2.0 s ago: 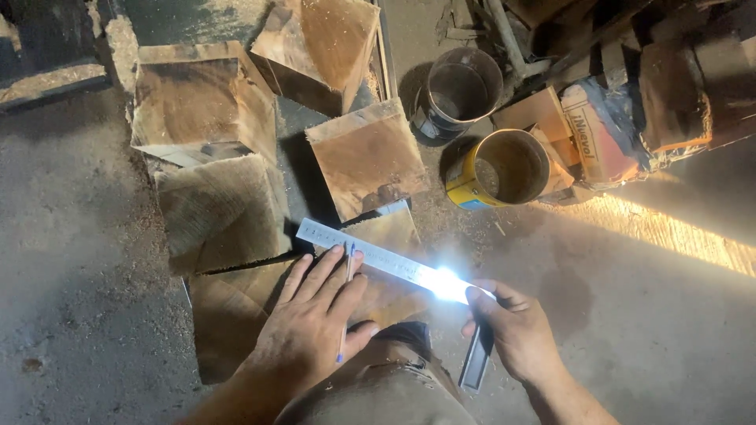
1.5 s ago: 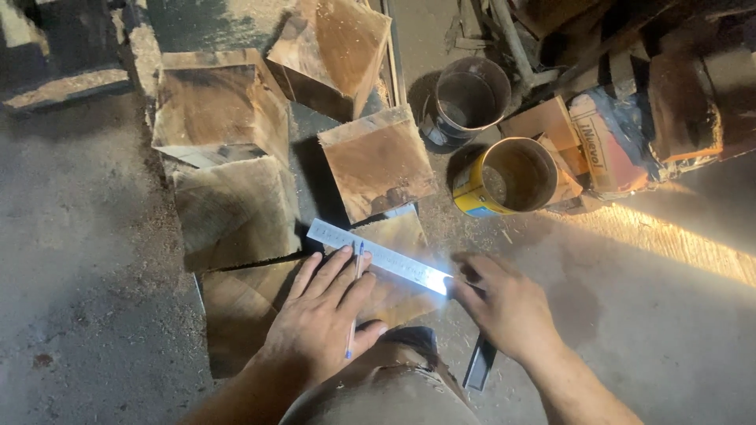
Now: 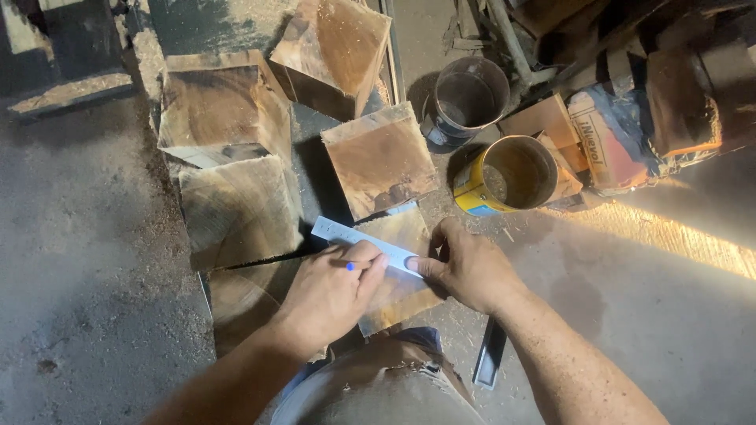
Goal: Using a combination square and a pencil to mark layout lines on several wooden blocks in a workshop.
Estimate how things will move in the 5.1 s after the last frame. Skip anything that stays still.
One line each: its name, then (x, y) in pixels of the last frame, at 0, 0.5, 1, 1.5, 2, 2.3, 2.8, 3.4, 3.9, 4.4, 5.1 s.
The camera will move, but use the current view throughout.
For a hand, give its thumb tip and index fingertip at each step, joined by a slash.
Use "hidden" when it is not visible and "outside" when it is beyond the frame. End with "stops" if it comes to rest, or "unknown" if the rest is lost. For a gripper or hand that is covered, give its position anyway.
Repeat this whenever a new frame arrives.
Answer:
metal try square: (404, 260) (404, 257) (403, 258) (407, 259) (404, 259) (408, 260) (451, 245) (271, 233) (256, 218) (259, 222) (289, 244)
orange pen with blue cap: (361, 266) (375, 271) (378, 265) (380, 261) (377, 268) (312, 289) (252, 364) outside outside (158, 411) (284, 374)
left hand: (388, 257)/(378, 262) (394, 267)/(387, 272) (392, 269)/(384, 269) (398, 265)/(393, 274) (392, 268)/(383, 278) (346, 269)/(357, 261) (295, 343)/(309, 339) (179, 393)/(208, 369) (122, 399)/(145, 379) (193, 384)/(191, 362) (318, 365)/(308, 334)
right hand: (411, 264)/(437, 247) (410, 262)/(438, 249) (411, 263)/(440, 249) (410, 263)/(441, 251) (410, 264)/(441, 250) (418, 261)/(446, 260) (468, 265)/(465, 273) (291, 250)/(286, 219) (273, 255)/(275, 218) (282, 239)/(262, 222) (280, 235)/(270, 213)

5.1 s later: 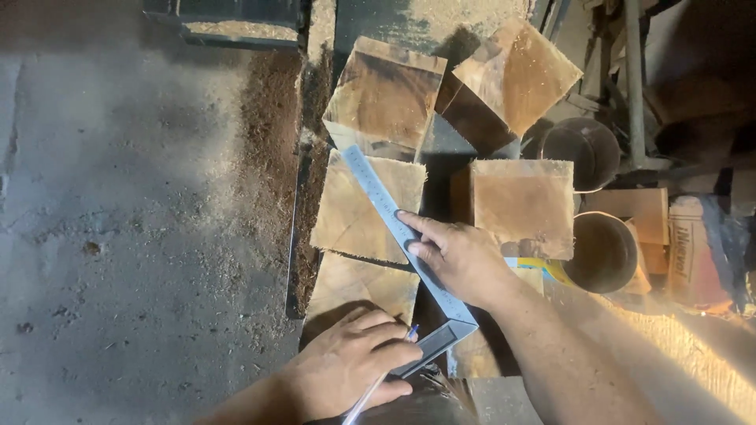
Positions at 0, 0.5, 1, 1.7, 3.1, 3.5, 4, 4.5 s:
metal try square: (418, 256) (411, 250) (404, 248) (398, 247) (412, 247) stops
orange pen with blue cap: (377, 382) (383, 377) (383, 366) (377, 367) (332, 228) (345, 194) (360, 191) (354, 187)
left hand: (410, 387)/(414, 354) (405, 380)/(412, 353) (402, 382)/(410, 350) (398, 382)/(408, 352) (374, 239)/(379, 238) (379, 207)/(373, 208) stops

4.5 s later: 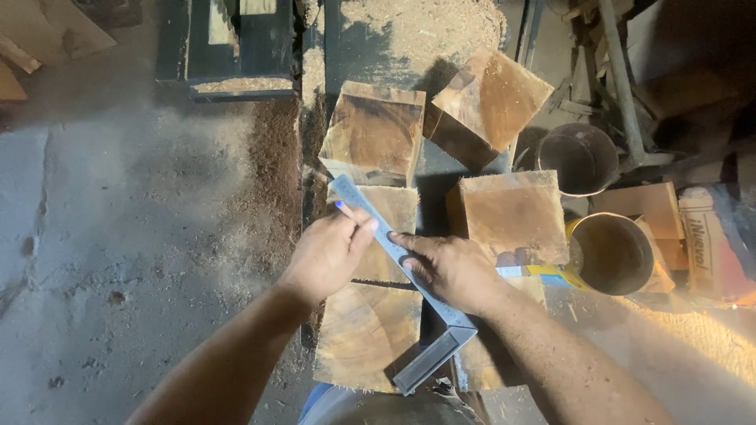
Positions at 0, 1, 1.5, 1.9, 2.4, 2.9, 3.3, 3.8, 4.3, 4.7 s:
metal try square: (409, 262) (362, 308) (302, 304) (307, 295) (307, 284) stops
orange pen with blue cap: (350, 214) (292, 395) (224, 394) (243, 360) (243, 351) (239, 347) (237, 347) (242, 344) (250, 340) (252, 340)
left hand: (374, 226)/(371, 236) (325, 393)/(315, 363) (257, 343)/(290, 344) (279, 339)/(302, 331) (282, 322)/(296, 335) (276, 318)/(289, 337) (279, 321)/(289, 339) (281, 319)/(290, 335) (284, 319)/(299, 322) (286, 318)/(302, 322)
right hand: (408, 258)/(395, 235) (378, 263)/(366, 261) (354, 283)/(343, 255) (353, 260)/(348, 248) (352, 255)/(356, 234) (347, 254)/(355, 231) stops

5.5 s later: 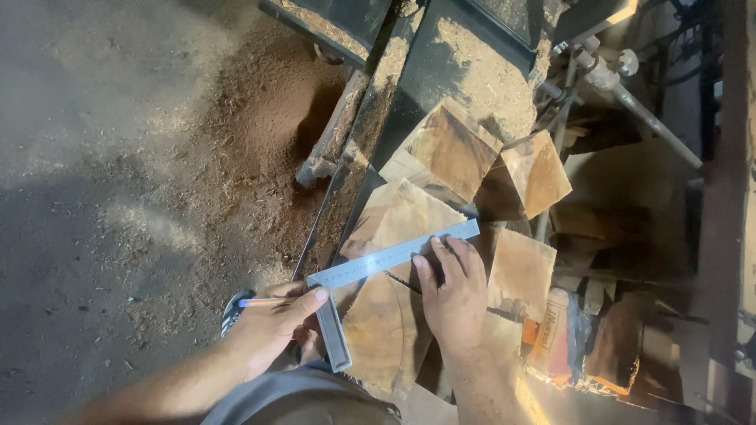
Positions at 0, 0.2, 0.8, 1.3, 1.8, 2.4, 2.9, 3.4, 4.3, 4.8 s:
metal try square: (363, 267) (364, 266) (379, 266) (391, 266) (389, 271) (387, 273) (387, 268) (376, 267) (256, 257) (262, 209)
orange pen with blue cap: (267, 302) (267, 301) (359, 223) (432, 214) (441, 220) (448, 216) (415, 222) (272, 278) (117, 355) (88, 242)
left hand: (324, 295)/(330, 301) (323, 295)/(329, 300) (405, 244)/(399, 245) (458, 238)/(445, 235) (452, 240)/(426, 245) (463, 240)/(430, 244) (433, 242)/(419, 245) (320, 301)/(328, 297) (191, 325)/(200, 320) (176, 238)/(194, 263)
right hand: (420, 256)/(437, 240) (422, 256)/(439, 242) (426, 264)/(442, 248) (429, 266)/(444, 250) (431, 268)/(445, 252) (429, 268)/(443, 250) (428, 267)/(443, 249) (433, 265)/(462, 242) (435, 268)/(452, 250) (433, 255)/(450, 245)

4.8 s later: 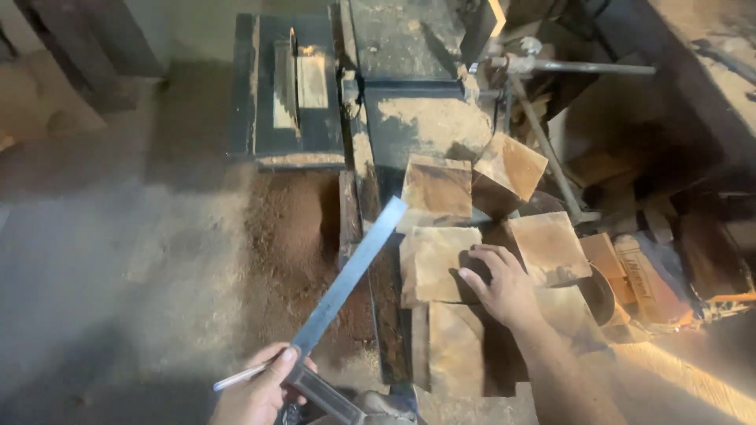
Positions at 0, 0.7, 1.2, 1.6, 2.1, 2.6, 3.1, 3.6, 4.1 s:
metal try square: (332, 300) (385, 231) (414, 199) (411, 195) stops
orange pen with blue cap: (246, 374) (315, 260) (354, 223) (360, 220) (361, 213) stops
left hand: (291, 346)/(309, 358) (351, 256)/(361, 262) (382, 224)/(393, 232) (385, 217)/(395, 227) (386, 209)/(399, 218) (387, 214)/(393, 223) (387, 211)/(393, 222) (387, 211)/(397, 221) (388, 210)/(399, 220)
right hand: (463, 268)/(473, 255) (467, 248)/(469, 242) (438, 199)/(456, 178) (427, 175)/(446, 160) stops

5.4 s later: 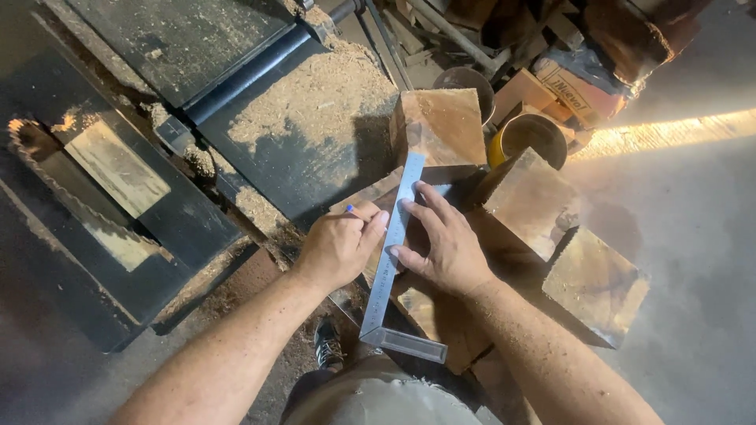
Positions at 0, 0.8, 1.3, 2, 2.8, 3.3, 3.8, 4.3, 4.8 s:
metal try square: (384, 274) (384, 275) (381, 278) (361, 264) (239, 244) (301, 236) (333, 240) (331, 236) (335, 232)
orange pen with blue cap: (359, 215) (363, 204) (330, 222) (330, 315) (201, 296) (247, 278) (289, 254) (286, 250) (289, 245)
dark-grained wooden block: (378, 218) (378, 218) (378, 218) (382, 228) (360, 214) stops
left hand: (386, 219)/(380, 228) (394, 211)/(383, 224) (351, 239)/(355, 261) (345, 333)/(333, 356) (218, 307)/(199, 340) (252, 287)/(263, 303) (296, 267)/(289, 292) (292, 261)/(295, 284) (295, 256)/(279, 280)
right hand: (395, 249)/(403, 203) (396, 250)/(403, 204) (394, 250)/(402, 204) (394, 246)/(412, 198) (350, 273)/(330, 186) (360, 238)/(389, 189) (366, 221)/(404, 185) (362, 219)/(402, 181) (362, 216)/(401, 179)

